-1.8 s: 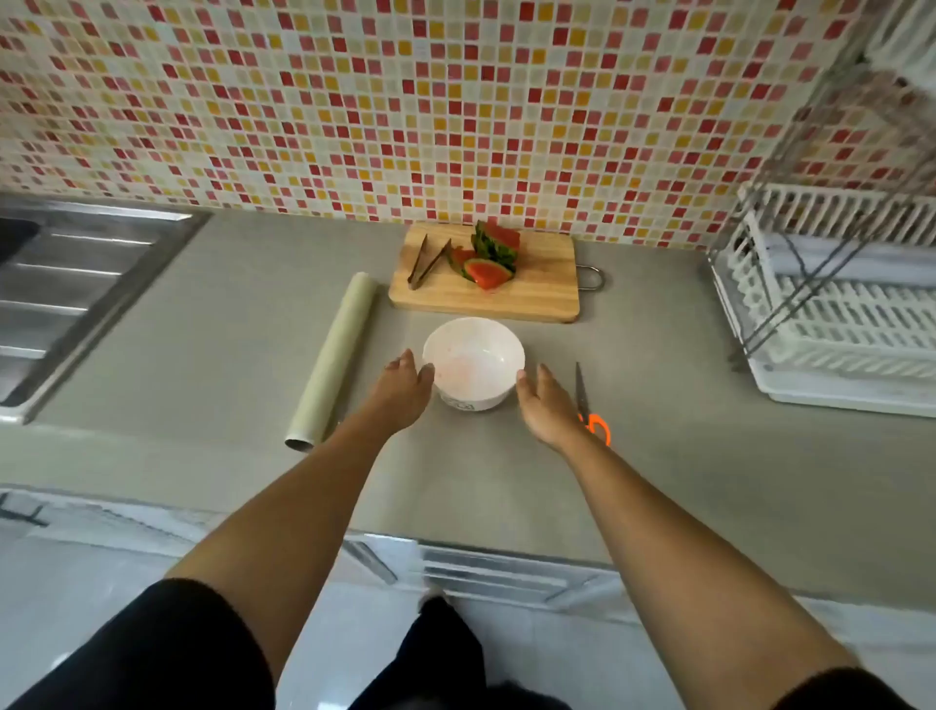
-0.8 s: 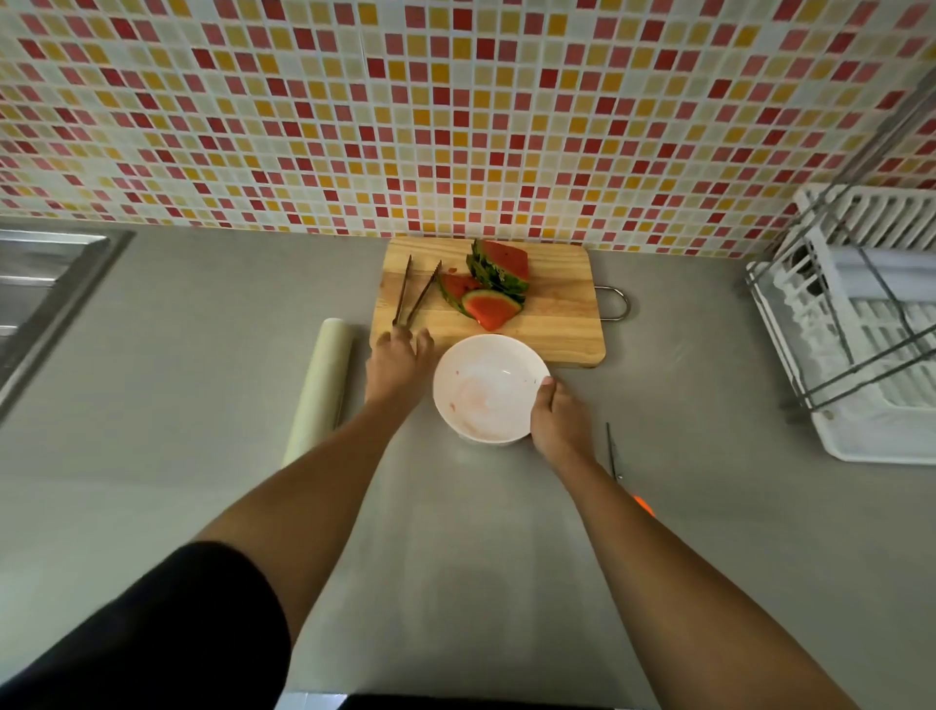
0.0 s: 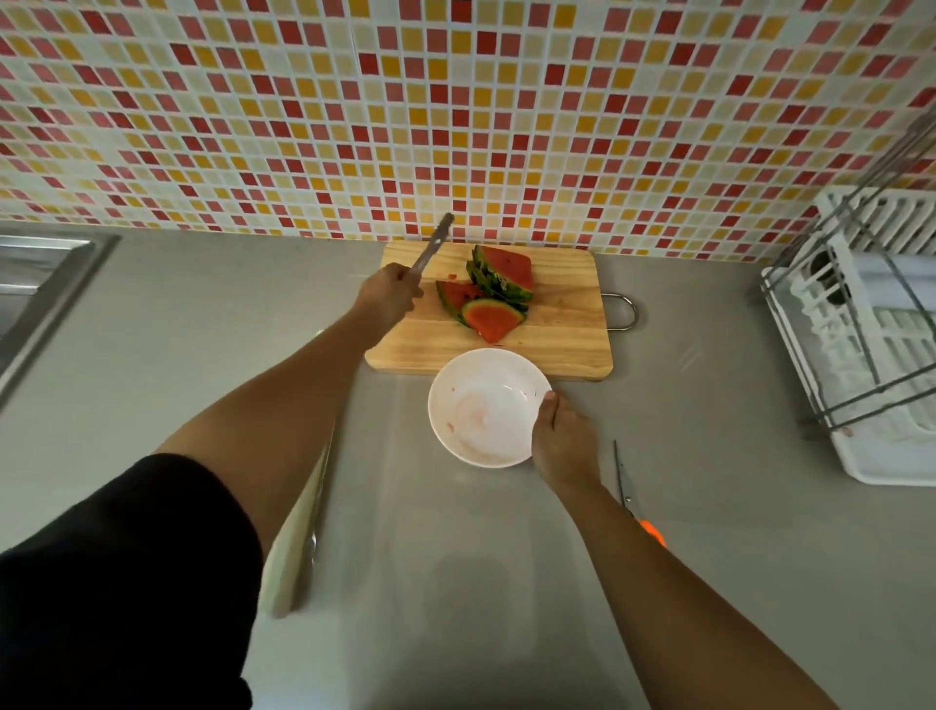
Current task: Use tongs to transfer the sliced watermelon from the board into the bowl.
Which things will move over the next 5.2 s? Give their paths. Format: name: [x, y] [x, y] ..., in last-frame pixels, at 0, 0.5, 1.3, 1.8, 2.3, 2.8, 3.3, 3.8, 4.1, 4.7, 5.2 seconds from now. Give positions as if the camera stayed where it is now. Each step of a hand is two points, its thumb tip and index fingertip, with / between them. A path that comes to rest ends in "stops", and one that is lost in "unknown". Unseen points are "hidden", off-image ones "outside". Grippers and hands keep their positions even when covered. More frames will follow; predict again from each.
metal tongs: [430, 249] [472, 288] [442, 303] [436, 302] [443, 305] [423, 310] [437, 386] [447, 270] [460, 262] [441, 265] [445, 285]
watermelon slice: [507, 266] [507, 266] [484, 275] [481, 274] [482, 271] [480, 298] [483, 429] [475, 418] stops
watermelon slice: hidden hidden [511, 274] [511, 274] [511, 274] [511, 274] [511, 274] [511, 274] [511, 274] [496, 268] [489, 269]
left hand: [415, 270]/[415, 280] [458, 293]/[456, 310] [419, 311]/[424, 323] [413, 313]/[422, 326] [426, 321]/[432, 326] [386, 320]/[393, 333] [415, 365]/[406, 378] [418, 269]/[417, 275] [444, 271]/[442, 285] [417, 266]/[415, 274] [428, 297]/[432, 305]

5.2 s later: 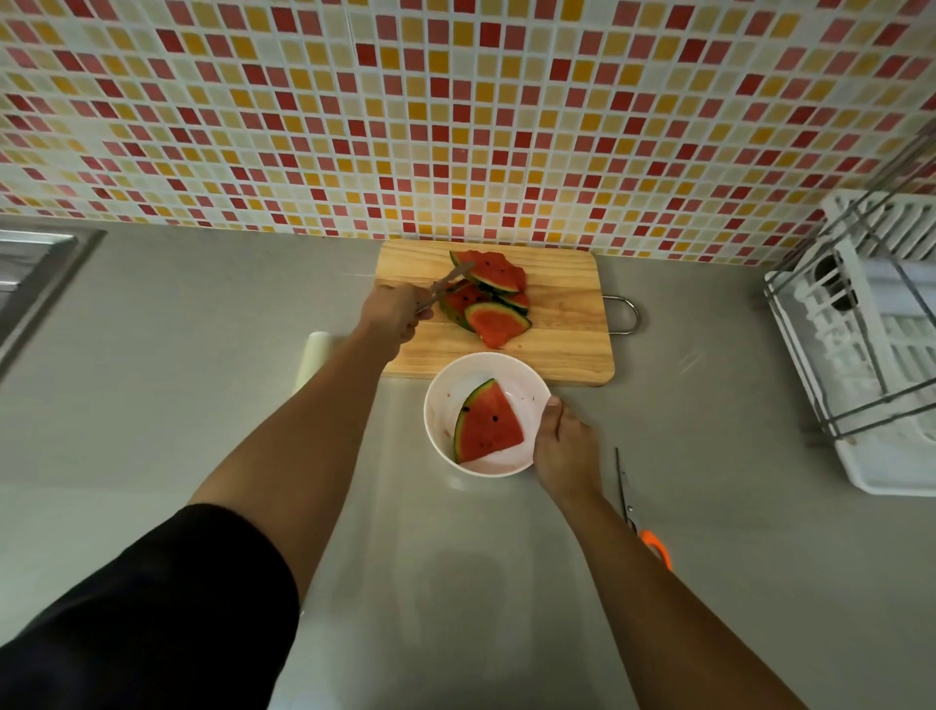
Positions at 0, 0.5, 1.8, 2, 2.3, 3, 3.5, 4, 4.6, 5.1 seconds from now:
metal tongs: [443, 285] [422, 304] [427, 299] [437, 281] [442, 315] [389, 311] [482, 304] [482, 283] [466, 397] [421, 289]
watermelon slice: [490, 271] [488, 326] [496, 418] stops
watermelon slice: [515, 299] [515, 299] [515, 299] [515, 299] [515, 299] [515, 299] [515, 299] [519, 270] [511, 421] [498, 420]
small watermelon slice: [497, 325] [497, 325] [497, 325] [497, 325] [497, 325] [435, 325] stops
left hand: [425, 298]/[430, 307] [384, 307]/[386, 324] [400, 305]/[407, 315] [408, 291]/[414, 310] [413, 316]/[418, 321] [359, 305]/[356, 320] [462, 307]/[452, 321] [456, 289]/[457, 301] [442, 375]/[433, 389] [398, 290]/[397, 305]

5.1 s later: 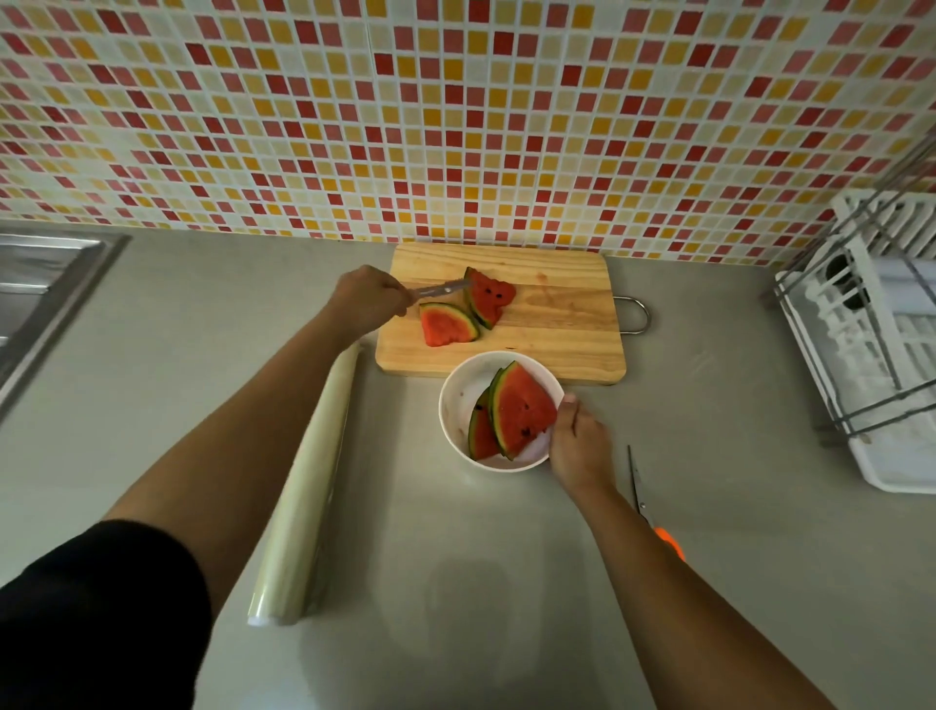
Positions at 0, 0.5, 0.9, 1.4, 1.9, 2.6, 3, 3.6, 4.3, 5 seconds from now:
metal tongs: [436, 290] [450, 288] [437, 284] [460, 376] [405, 328] [400, 302] [409, 322] [418, 362] [427, 377] [418, 372]
notched watermelon slice: [487, 296] [487, 296] [488, 282] [521, 403] [526, 415] stops
small watermelon slice: [446, 324] [446, 324] [446, 324] [446, 324] [446, 324] [446, 324] [454, 331] [481, 371] [472, 397] [472, 397]
left hand: [414, 291]/[412, 306] [418, 293]/[422, 304] [410, 297]/[413, 306] [433, 368]/[441, 375] [382, 333]/[380, 352] [372, 308]/[372, 309] [376, 326]/[382, 322] [374, 370]/[387, 377] [399, 380]/[415, 370] [397, 377]/[397, 369]

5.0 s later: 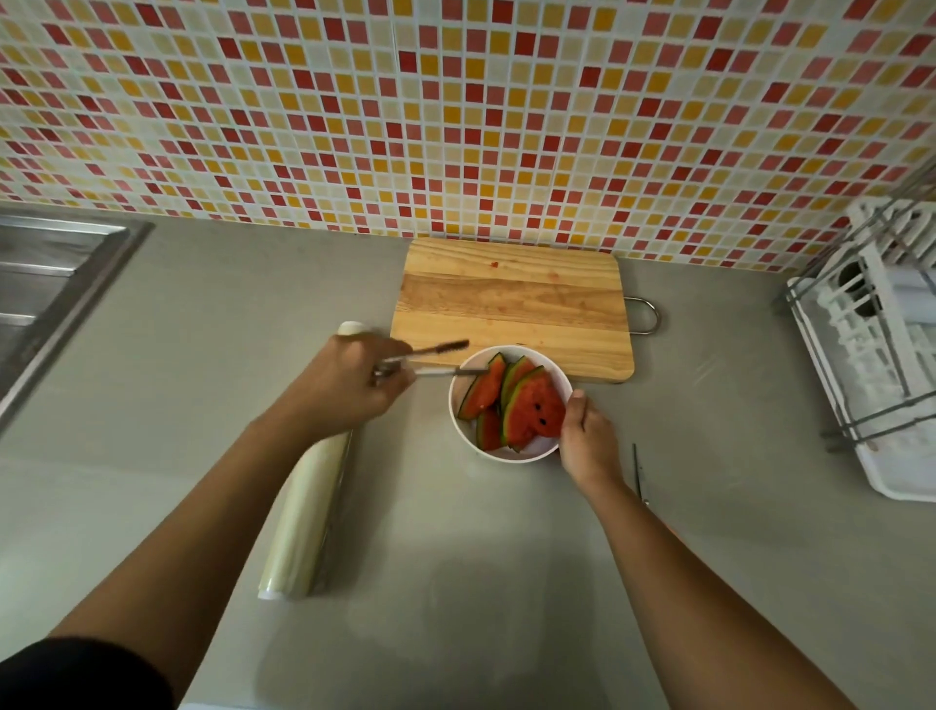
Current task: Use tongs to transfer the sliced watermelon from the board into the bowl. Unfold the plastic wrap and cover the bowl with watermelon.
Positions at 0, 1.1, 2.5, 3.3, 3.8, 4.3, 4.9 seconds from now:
white bowl: [510, 404] [512, 403] [504, 483] stops
metal tongs: [430, 360] [440, 291] stops
plastic wrap roll: [317, 463] [317, 463] [321, 458] [512, 404] [513, 428] [505, 426] [521, 391]
left hand: [410, 364]/[410, 357] [454, 336]/[461, 369] [337, 397]/[325, 435] [507, 318]/[541, 338] [533, 343]/[543, 333] [510, 345]/[516, 339] [525, 313]/[534, 314]
right hand: [580, 390]/[558, 411] [583, 390]/[559, 413] [581, 450]/[567, 451] [552, 329]/[548, 328] [561, 297]/[557, 313] [643, 241]/[607, 250] [573, 352]/[550, 378]

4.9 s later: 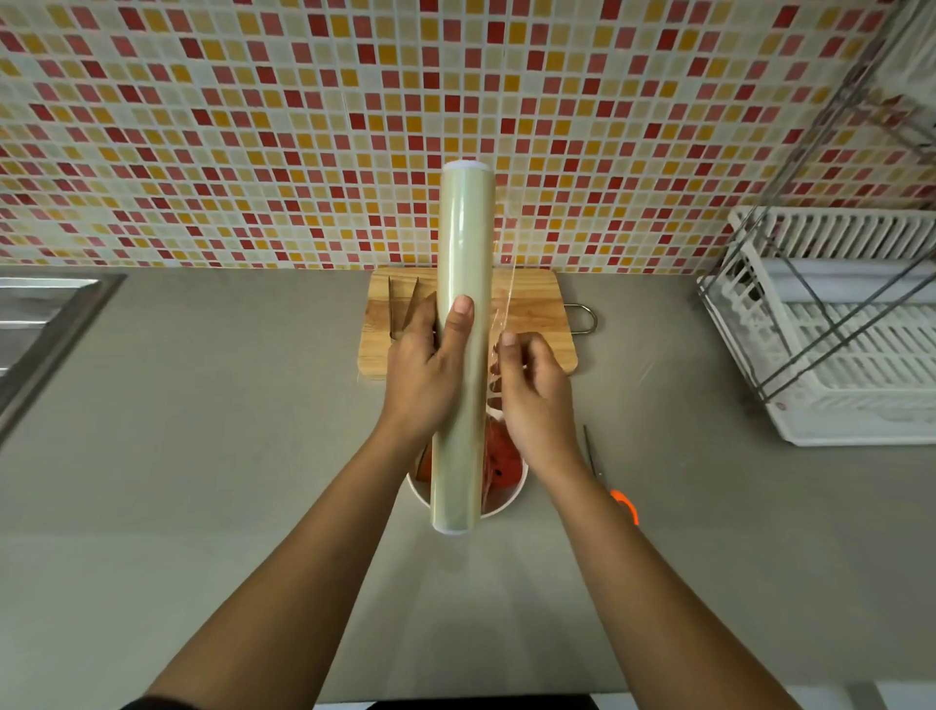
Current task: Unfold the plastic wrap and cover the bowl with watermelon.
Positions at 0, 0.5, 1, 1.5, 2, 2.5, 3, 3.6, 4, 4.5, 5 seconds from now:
plastic wrap roll: [462, 348] [478, 359] [488, 435] [485, 444] [497, 391] [497, 427] [481, 439] [473, 464] [482, 467] [477, 463] [452, 459]
left hand: [463, 296]/[472, 299] [478, 297]/[467, 312] [526, 383]/[481, 388] [508, 371]/[473, 379] [520, 336]/[488, 347] [535, 390]/[482, 376] [502, 386]/[475, 379] [496, 412]/[464, 391] [510, 414]/[473, 393] [515, 418]/[457, 399] [467, 400]/[453, 432]
right hand: [506, 327]/[492, 352] [549, 341]/[513, 364] [546, 383]/[532, 402] [554, 397]/[535, 414] [564, 392]/[543, 409] [545, 434]/[536, 455] [528, 447]/[518, 461] [514, 383]/[509, 401] [556, 396]/[505, 423] [536, 423]/[519, 444] [535, 422]/[524, 446]

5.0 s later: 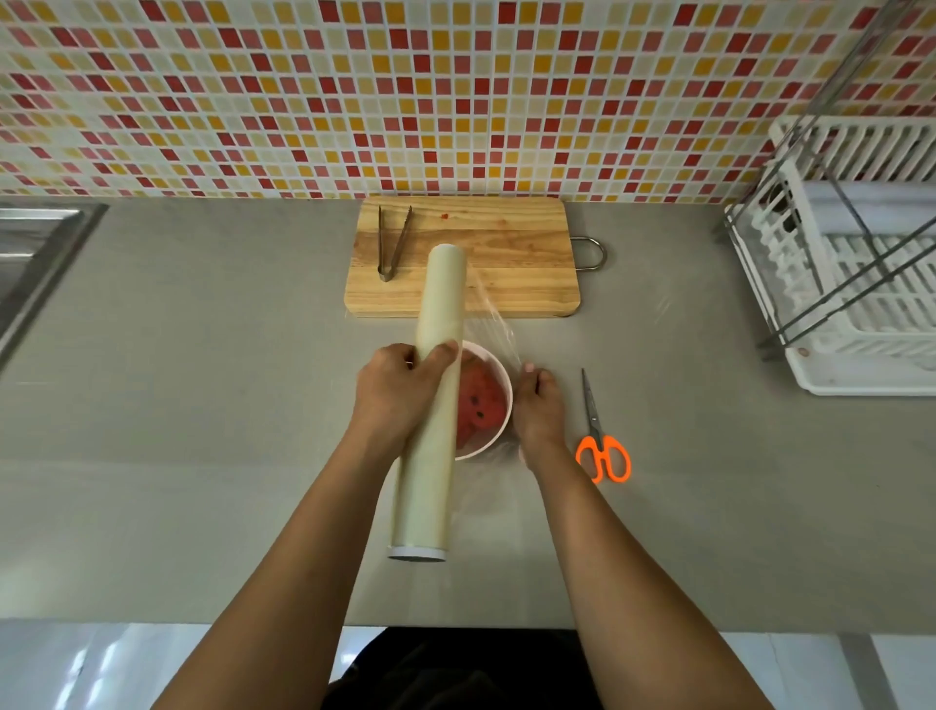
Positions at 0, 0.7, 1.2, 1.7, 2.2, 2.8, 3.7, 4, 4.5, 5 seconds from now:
plastic wrap roll: [433, 401] [441, 392] [452, 402] [423, 394] [421, 398] [450, 413] [464, 428] [458, 430] [452, 424] [432, 410]
left hand: [447, 339]/[434, 373] [456, 343]/[428, 324] [483, 355]/[436, 353] [422, 339]/[420, 338] [443, 349]/[413, 370] [482, 364]/[430, 361] [494, 376]/[447, 360] [485, 380]/[439, 368] [482, 374]/[438, 374] [458, 357]/[414, 365]
right hand: [528, 365]/[515, 389] [535, 360]/[508, 395] [549, 374]/[535, 397] [521, 373]/[512, 400] [526, 372]/[512, 397] [531, 315]/[495, 337] [559, 291]/[519, 305] [556, 291]/[530, 302] [549, 334]/[520, 353] [526, 370]/[511, 391]

